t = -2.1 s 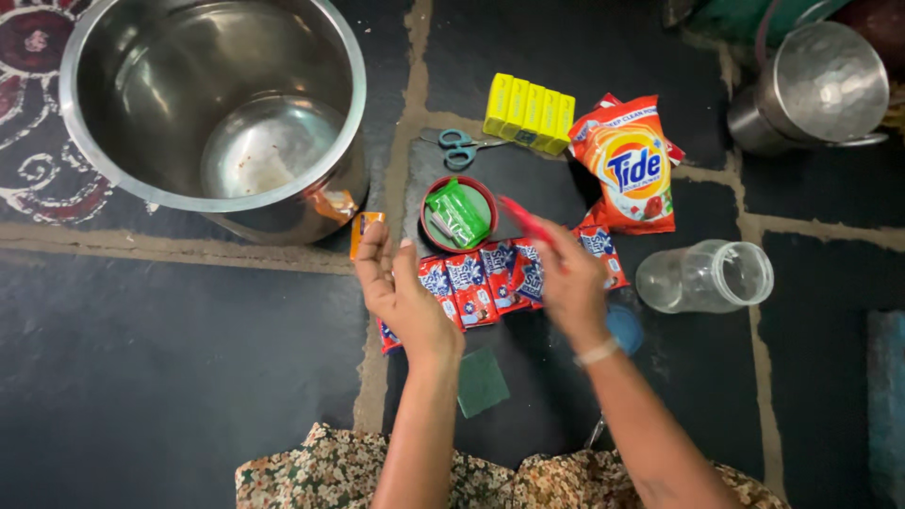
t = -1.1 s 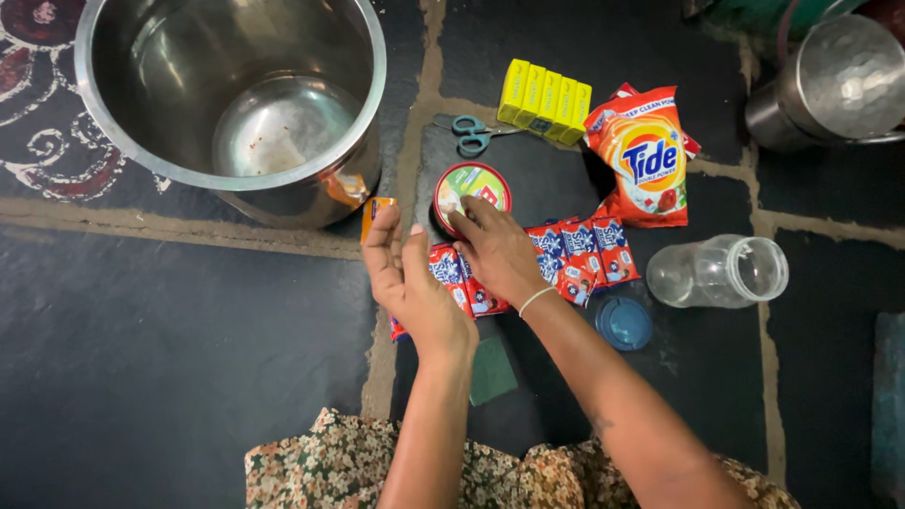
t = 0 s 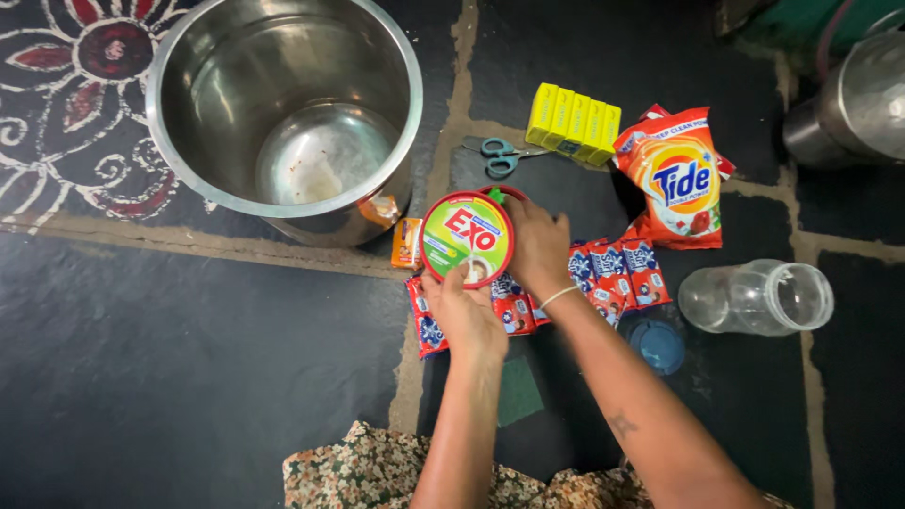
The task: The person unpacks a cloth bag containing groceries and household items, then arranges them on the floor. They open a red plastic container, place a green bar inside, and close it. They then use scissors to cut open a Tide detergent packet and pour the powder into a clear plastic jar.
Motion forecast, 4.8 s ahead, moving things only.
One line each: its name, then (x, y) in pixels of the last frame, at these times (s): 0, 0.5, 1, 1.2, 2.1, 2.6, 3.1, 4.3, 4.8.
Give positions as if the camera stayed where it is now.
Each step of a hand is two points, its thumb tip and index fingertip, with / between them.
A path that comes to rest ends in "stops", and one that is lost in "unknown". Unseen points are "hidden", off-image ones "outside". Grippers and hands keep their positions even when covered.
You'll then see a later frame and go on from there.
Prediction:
red-rimmed Exo lid: (467, 239) (442, 249) (469, 244) (490, 240) (438, 247) (440, 241) (438, 240) (491, 220) (486, 221)
small bright green packet: (496, 195) (558, 183) (572, 209) stops
dark green scrub pad: (518, 392) (518, 392) (518, 392) (518, 392) (546, 260) (506, 220) (501, 220) hidden hidden
left hand: (464, 264)/(441, 245) (429, 273)/(423, 263) (469, 263)/(451, 249) (467, 261)/(455, 246) (418, 267)/(411, 256) (415, 265)/(410, 255) (415, 263)/(410, 252) (405, 259)/(380, 255) (409, 259)/(385, 254)
right hand: (495, 233)/(505, 200) (547, 209)/(572, 181) (497, 285)/(514, 212) (486, 297)/(507, 202) (548, 260)/(554, 246) (510, 222)/(526, 194) (484, 268)/(508, 221) (485, 262)/(477, 186) (478, 269)/(469, 190)

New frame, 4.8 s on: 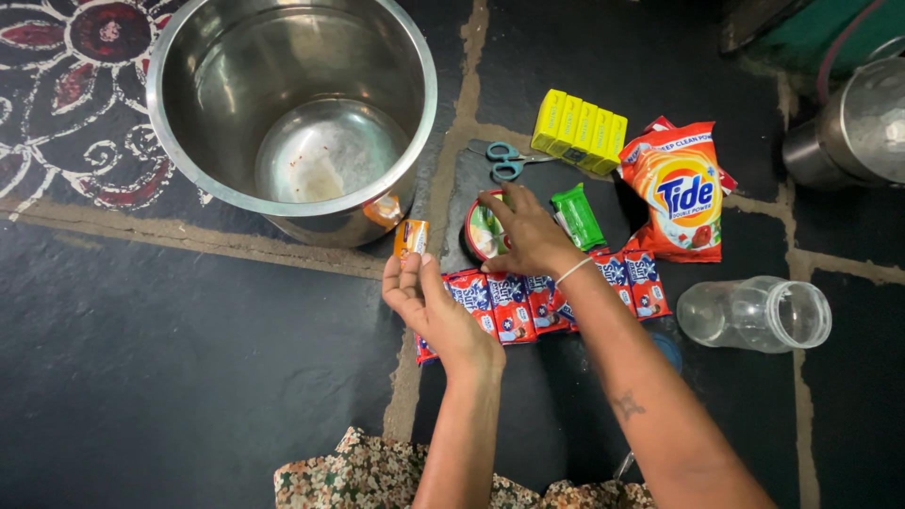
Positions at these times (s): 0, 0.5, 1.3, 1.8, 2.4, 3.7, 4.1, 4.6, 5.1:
red-rimmed Exo lid: (498, 226) (491, 228) (578, 273) (572, 318) (571, 324) (566, 320) (574, 322) (592, 295) (562, 284)
round red Exo tub with green label: (492, 235) (488, 236) (575, 275) (571, 272) (572, 280) (572, 278) (577, 274) (566, 312) (547, 310)
left hand: (424, 264)/(397, 257) (445, 261)/(422, 245) (568, 280)/(530, 240) (570, 279)/(541, 257) (573, 289)/(548, 255) (537, 275)/(539, 256) (558, 276)/(551, 262) (541, 276)/(556, 250) (496, 272)/(541, 261)
right hand: (487, 274)/(481, 194) (479, 263)/(484, 195) (612, 263)/(583, 257) (588, 295)/(600, 254) (572, 320)/(601, 262) (597, 313)/(605, 274) (599, 297)/(608, 275) (618, 296)/(578, 297) (550, 357)/(596, 292)

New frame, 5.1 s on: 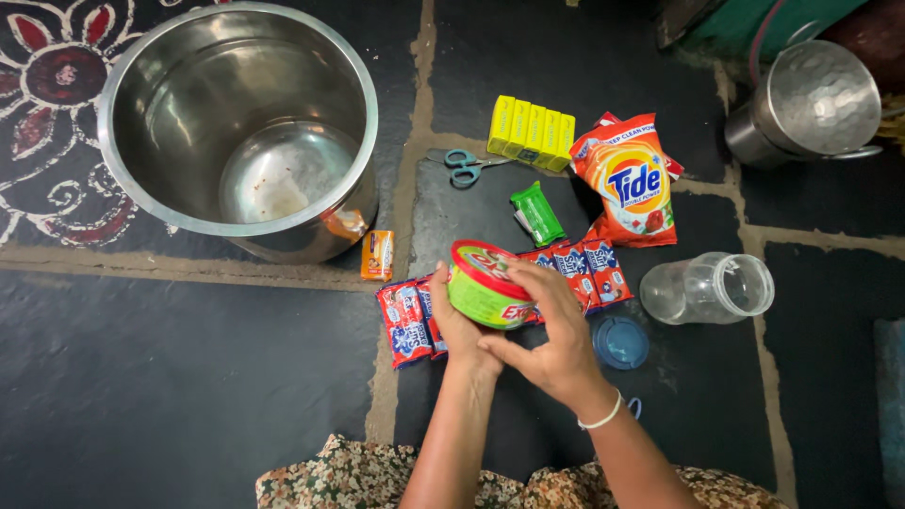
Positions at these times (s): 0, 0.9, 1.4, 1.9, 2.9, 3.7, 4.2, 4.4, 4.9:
red-rimmed Exo lid: (495, 269) (493, 291) (504, 283) (508, 289) (511, 282) (518, 278) (502, 279) (502, 282) (490, 280)
round red Exo tub with green label: (488, 296) (491, 319) (503, 313) (511, 317) (511, 310) (519, 303) (504, 306) (505, 309) (491, 306)
left hand: (437, 266)/(480, 251) (434, 282)/(469, 277) (427, 288)/(470, 275) (459, 284)/(481, 286) (449, 271)/(481, 286) (413, 280)/(478, 264) (416, 286)/(471, 290) (418, 284)/(471, 293) (392, 285)/(454, 293)
right hand: (487, 337)/(518, 270) (486, 339)/(499, 281) (580, 316)/(544, 279) (568, 291)/(534, 285) (584, 300)/(539, 288) (588, 269)/(547, 273) (599, 276)/(532, 276) (602, 273)/(532, 281) (520, 311)/(515, 263)

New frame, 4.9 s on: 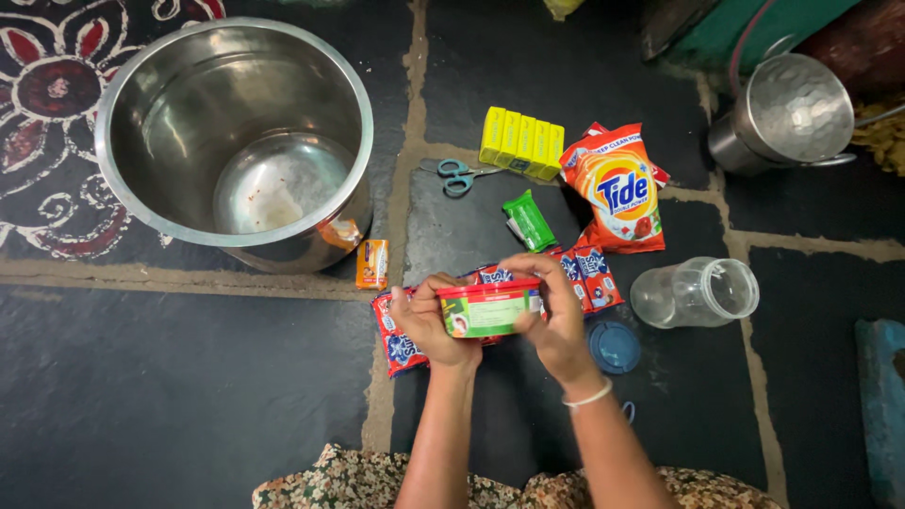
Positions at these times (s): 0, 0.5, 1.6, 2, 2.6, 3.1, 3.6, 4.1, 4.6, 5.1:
red-rimmed Exo lid: (489, 287) (485, 293) (482, 289) (479, 290) (478, 289) (477, 286) (446, 200) (438, 228) (452, 252) (452, 252)
round red Exo tub with green label: (491, 312) (487, 320) (485, 313) (482, 315) (482, 318) (480, 311) (446, 220) (436, 247) (451, 273) (451, 273)
left hand: (393, 291)/(454, 300) (388, 291)/(451, 300) (417, 285)/(461, 285) (409, 281)/(459, 290) (408, 280)/(455, 295) (397, 284)/(445, 275) (368, 289)/(369, 267) (372, 289)/(372, 267) (381, 292)/(379, 273) (383, 323)/(384, 294)
right hand: (520, 317)/(514, 271) (482, 342)/(510, 293) (485, 329)/(508, 287) (487, 325)/(504, 291) (491, 324)/(502, 292) (491, 318)/(500, 282) (464, 243)/(467, 205) (444, 268)/(440, 245) (495, 385)/(516, 353) (486, 362)/(505, 339)

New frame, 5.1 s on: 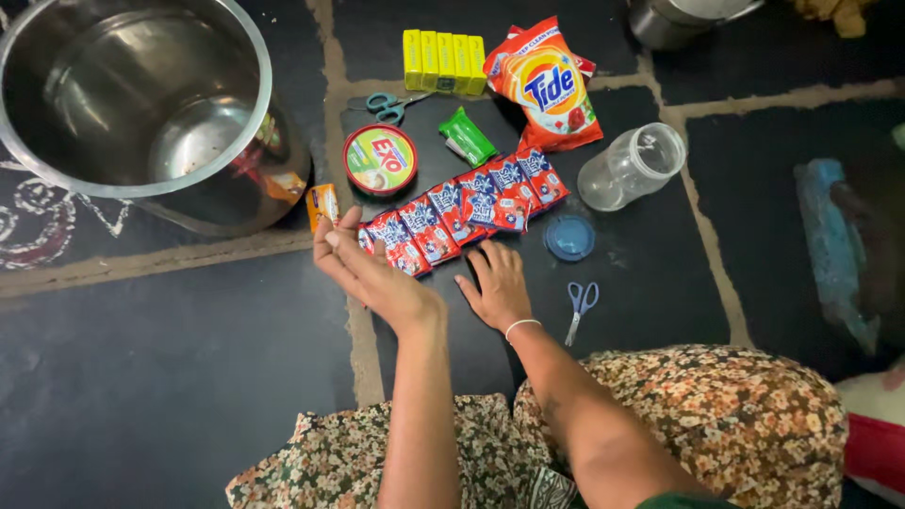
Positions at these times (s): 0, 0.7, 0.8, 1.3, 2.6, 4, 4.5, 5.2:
strip of red Surf Excel packets: (450, 216) (437, 261) (437, 261) (453, 237) (352, 262) (372, 252) (379, 251) (399, 237)
left hand: (331, 239)/(329, 219) (558, 223)/(528, 207) (545, 224)/(514, 207) (519, 268)/(494, 209) (241, 267)/(186, 313) (270, 254)/(227, 295) (300, 243)/(277, 288) (349, 236)/(308, 263)
right hand: (457, 279)/(470, 254) (426, 328)/(438, 300) (460, 320)/(467, 299) (549, 207)/(579, 180) (466, 253)/(475, 206) (477, 232)/(475, 200) (439, 258)/(426, 230) (453, 231)/(463, 198)

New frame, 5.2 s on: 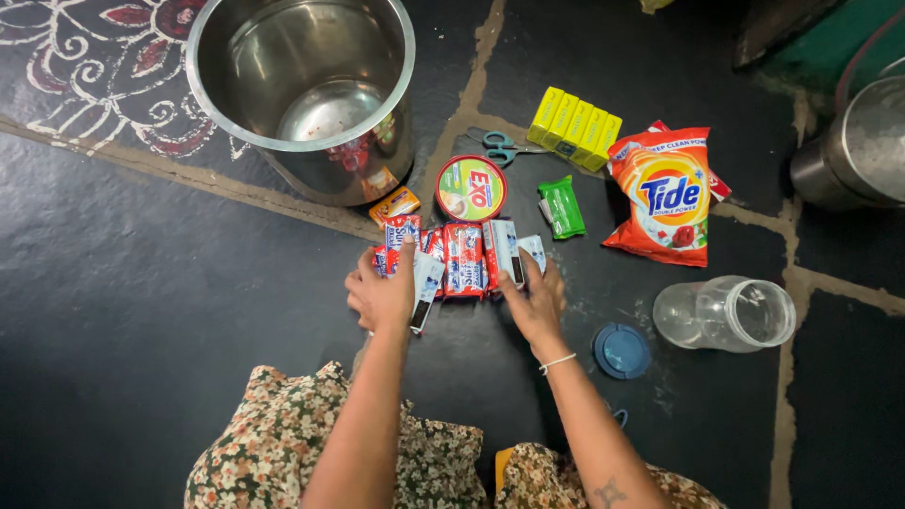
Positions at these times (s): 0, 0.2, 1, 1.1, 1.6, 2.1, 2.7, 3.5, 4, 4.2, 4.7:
strip of red Surf Excel packets: (452, 263) (447, 262) (435, 255) (439, 254) (439, 259) (447, 239) (439, 245) stops
orange Tide detergent packet: (663, 195) (663, 195) (663, 195) (663, 195) (660, 203) (665, 196) (563, 315) (584, 298) (614, 299) (602, 304) (590, 307)
left hand: (407, 243)/(367, 252) (405, 241)/(363, 254) (411, 236)/(357, 232) (419, 234)/(369, 224) (502, 263)/(473, 225) (529, 248)/(509, 217) (530, 260)/(526, 254) (539, 267)/(539, 259) (551, 272)/(553, 265) (554, 277)/(552, 274) (544, 283)/(536, 276)
right hand: (501, 278)/(525, 252) (482, 281)/(513, 248) (458, 267)/(508, 225) (481, 274)/(530, 228) (666, 202)/(700, 199) (663, 190)/(681, 180) (568, 329)/(595, 311) (644, 295)/(642, 289) (689, 282)/(685, 280) (684, 289)/(682, 285) (604, 428)/(620, 401)

